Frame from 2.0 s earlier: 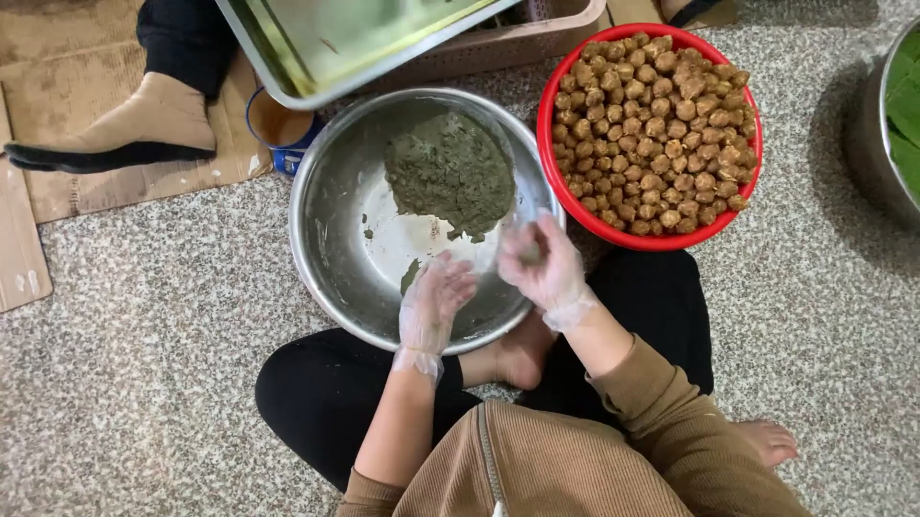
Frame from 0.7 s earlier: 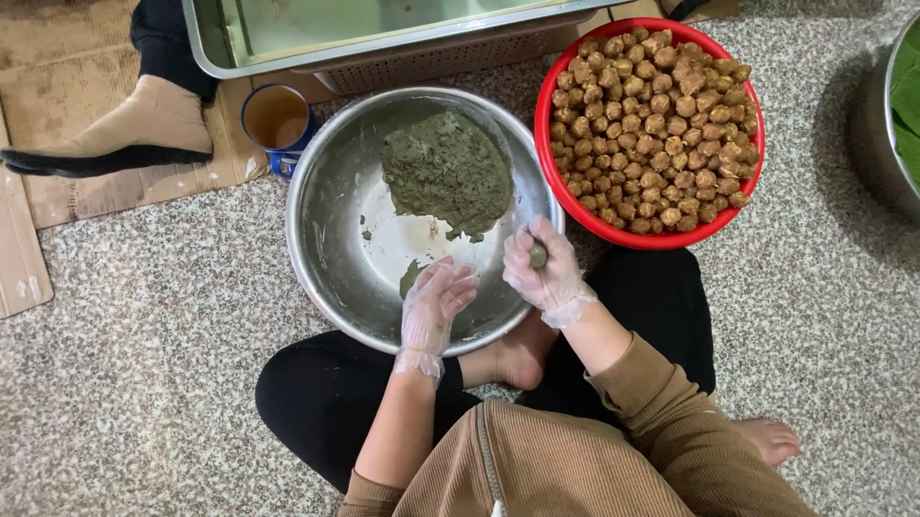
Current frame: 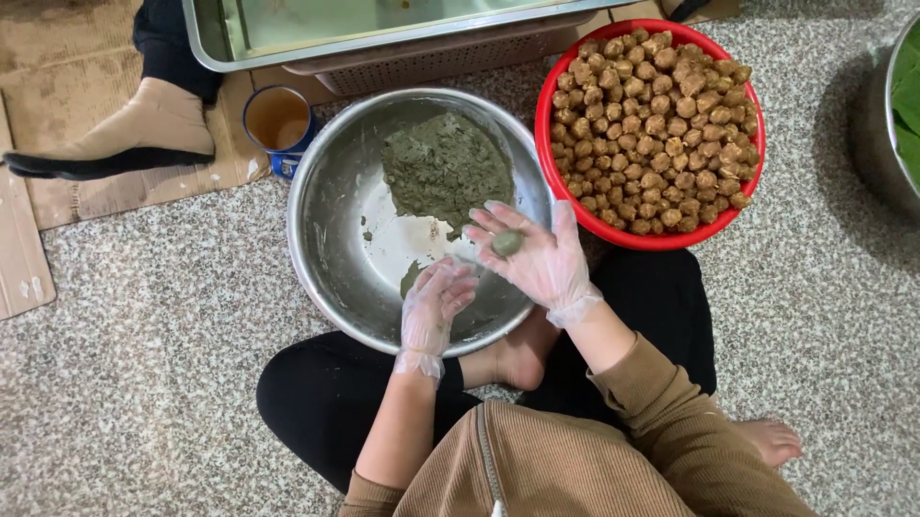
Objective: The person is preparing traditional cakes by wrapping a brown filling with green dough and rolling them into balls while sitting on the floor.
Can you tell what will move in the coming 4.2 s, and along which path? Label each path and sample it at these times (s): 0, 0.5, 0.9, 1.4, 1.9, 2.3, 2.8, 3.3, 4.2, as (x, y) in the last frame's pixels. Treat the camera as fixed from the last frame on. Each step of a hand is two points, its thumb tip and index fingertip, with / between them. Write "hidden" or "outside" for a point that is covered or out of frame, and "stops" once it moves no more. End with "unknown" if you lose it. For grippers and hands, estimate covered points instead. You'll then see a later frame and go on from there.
green dough ball: (506, 241) (456, 274) (462, 280) (466, 269) (502, 244) outside outside outside outside
left hand: (445, 265)/(447, 259) (434, 256)/(462, 249) (443, 260)/(463, 250) (455, 276)/(456, 253) (450, 270)/(447, 256) (440, 265)/(445, 255) (439, 265)/(444, 254) (404, 253)/(406, 246) (397, 257)/(395, 253)
right hand: (567, 203)/(494, 203) (566, 219)/(482, 216) (456, 300)/(449, 260) (472, 283)/(461, 252) (508, 259)/(506, 235) outside outside unknown

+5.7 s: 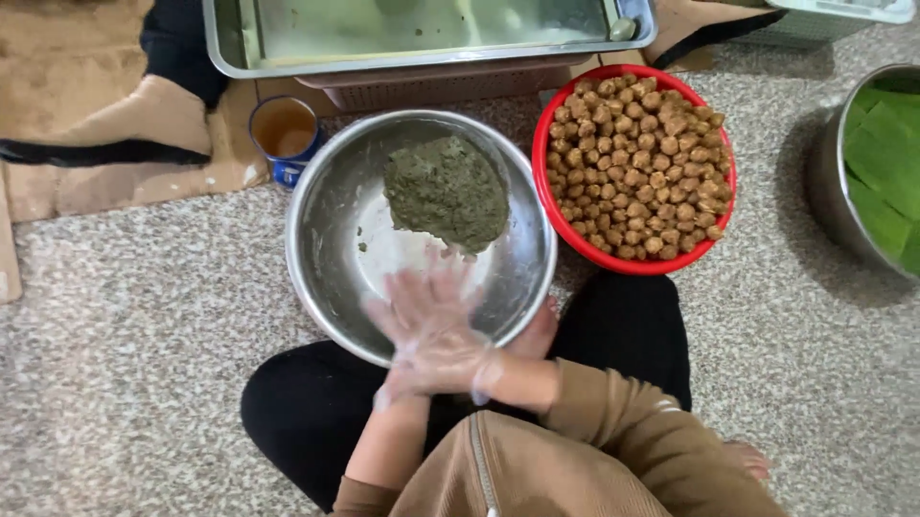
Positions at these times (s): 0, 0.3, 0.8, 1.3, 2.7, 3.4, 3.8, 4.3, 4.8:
green dough ball: hidden hidden hidden (461, 299) (473, 286) (489, 286) (484, 286) (480, 293) (475, 289)
brown filling ball: hidden hidden hidden hidden (626, 209) (540, 255) (484, 285) hidden hidden
left hand: (393, 279)/(414, 260) (388, 292)/(419, 284) (451, 272)/(455, 273) (466, 290)/(465, 293) (468, 281)/(472, 279) (484, 294)/(480, 271) (490, 314)/(490, 275) (475, 292)/(476, 276) (471, 287)/(471, 281)
right hand: (385, 333)/(387, 255) (398, 310)/(401, 240) (432, 267)/(446, 207) (450, 287)/(450, 263) (606, 218)/(619, 205) (483, 295)/(475, 257) (492, 283)/(483, 266) (478, 310)/(473, 271) (481, 308)/(479, 277)

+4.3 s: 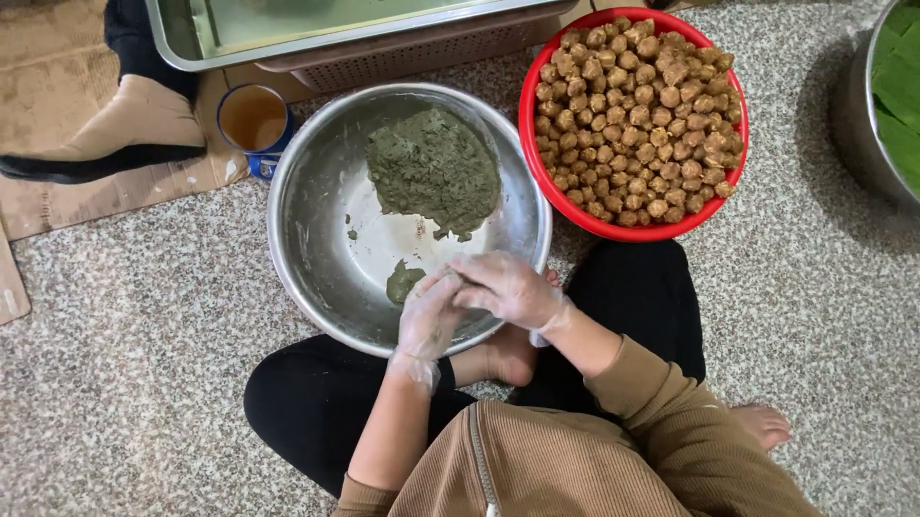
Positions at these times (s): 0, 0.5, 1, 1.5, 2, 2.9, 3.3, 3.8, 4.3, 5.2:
green dough ball: (461, 279) (455, 275) (460, 274) (467, 278) (450, 285) (469, 288) (473, 295) (467, 286) (468, 287) (452, 285)
left hand: (458, 277)/(458, 260) (452, 272)/(453, 265) (455, 280)/(450, 260) (470, 293)/(475, 271) (447, 280)/(461, 276) (456, 277)/(464, 266) (457, 286)/(463, 278) (460, 283)/(455, 265) (455, 279)/(457, 264) (431, 277)/(434, 264)
right hand: (459, 298)/(450, 257) (460, 296)/(456, 263) (463, 288)/(462, 279) (467, 291)/(463, 257) (462, 307)/(455, 266) (456, 302)/(451, 268) (456, 316)/(451, 279) (465, 289)/(462, 278) (465, 292)/(467, 267) (428, 364)/(427, 261)

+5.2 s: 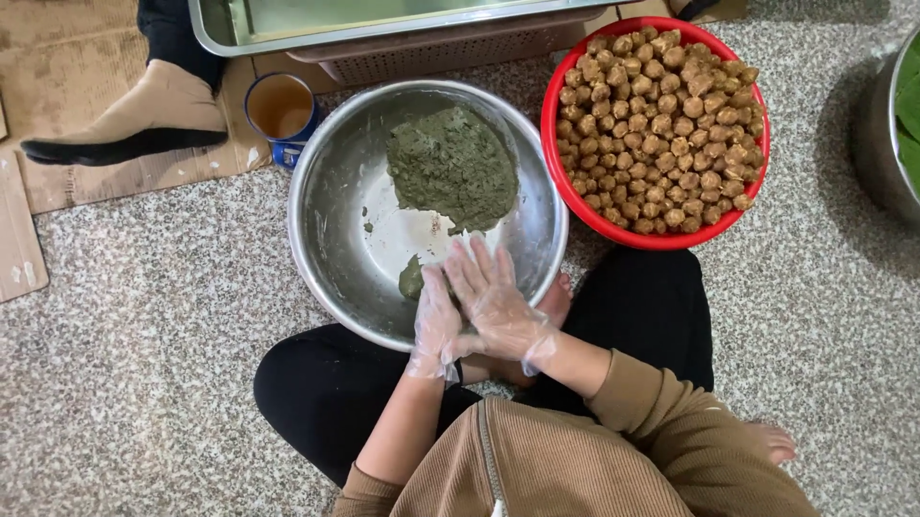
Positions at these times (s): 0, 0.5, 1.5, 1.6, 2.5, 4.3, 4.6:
green dough ball: (468, 283) (460, 282) hidden hidden (528, 248) hidden hidden
left hand: (447, 274)/(451, 262) (465, 280)/(473, 273) (433, 267)/(445, 243) (459, 274)/(460, 251) (413, 257)/(439, 247) (432, 252)/(435, 247) (376, 251)/(370, 246)
right hand: (441, 360)/(445, 257) (502, 275)/(464, 230) (416, 286)/(416, 221) (409, 324)/(396, 273) (530, 220)/(513, 223) unknown

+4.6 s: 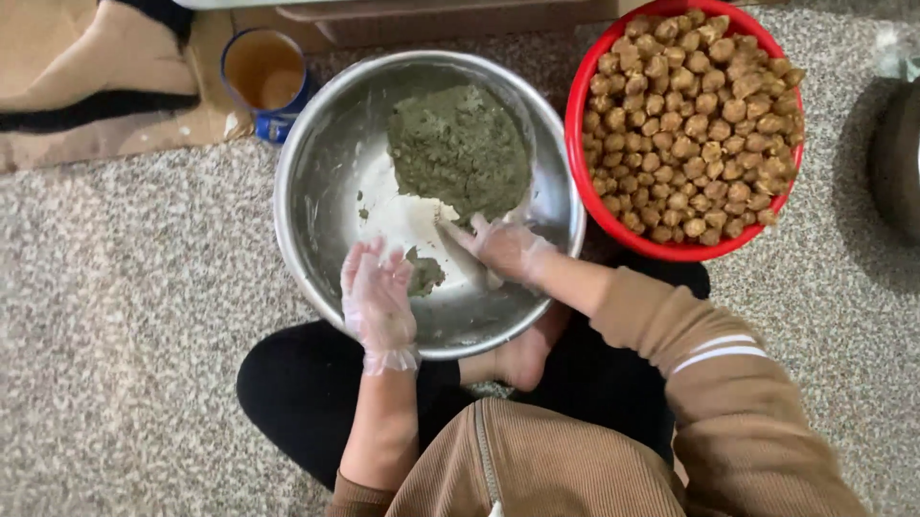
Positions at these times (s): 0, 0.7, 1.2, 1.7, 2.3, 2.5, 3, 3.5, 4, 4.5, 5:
green dough ball: hidden hidden (433, 266) (428, 285) (404, 283) hidden hidden hidden hidden (471, 284) (466, 277)
left hand: (369, 252)/(362, 243) (356, 253)/(355, 245) (362, 256)/(362, 249) (401, 244)/(427, 257) (389, 248)/(395, 229) (402, 243)/(425, 239) (402, 297)/(409, 233) (414, 270)/(428, 256) (460, 278)/(466, 262) (477, 292)/(462, 269) (449, 265)/(467, 253)
right hand: (501, 265)/(451, 223) (440, 283)/(434, 264) (435, 280)/(429, 270) (444, 271)/(431, 251) (444, 277)/(447, 260) (423, 294)/(421, 268) (375, 280)/(393, 198) (392, 300)/(408, 204) (440, 264)/(459, 186) (464, 276)/(461, 259) (481, 268)/(482, 249)

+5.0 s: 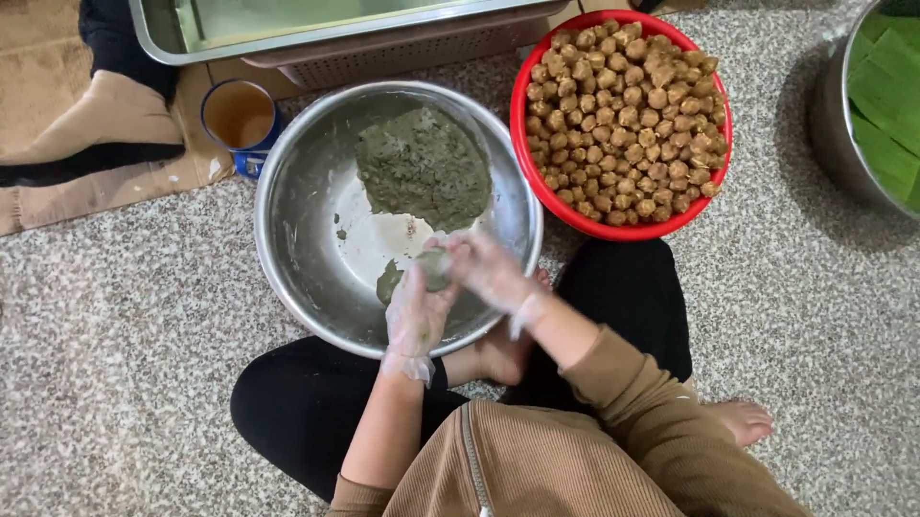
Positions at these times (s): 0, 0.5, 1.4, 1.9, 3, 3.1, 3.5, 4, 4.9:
green dough ball: (434, 269) (438, 271) (448, 271) (459, 263) (448, 283) (446, 280) (438, 275) (455, 281) (458, 282)
left hand: (416, 258)/(433, 246) (434, 271)/(442, 264) (448, 271)/(449, 250) (454, 288)/(449, 249) (443, 278)/(446, 263) (437, 275)/(446, 259) (438, 274)/(438, 253) (449, 283)/(450, 253) (468, 302)/(450, 256)
right hand: (448, 259)/(447, 242) (569, 104)/(566, 81) (439, 281)/(440, 238) (455, 267)/(452, 242) (443, 306)/(431, 265) (447, 298)/(440, 263) (453, 291)/(445, 268) (467, 285)/(458, 268) (454, 286)/(454, 265)

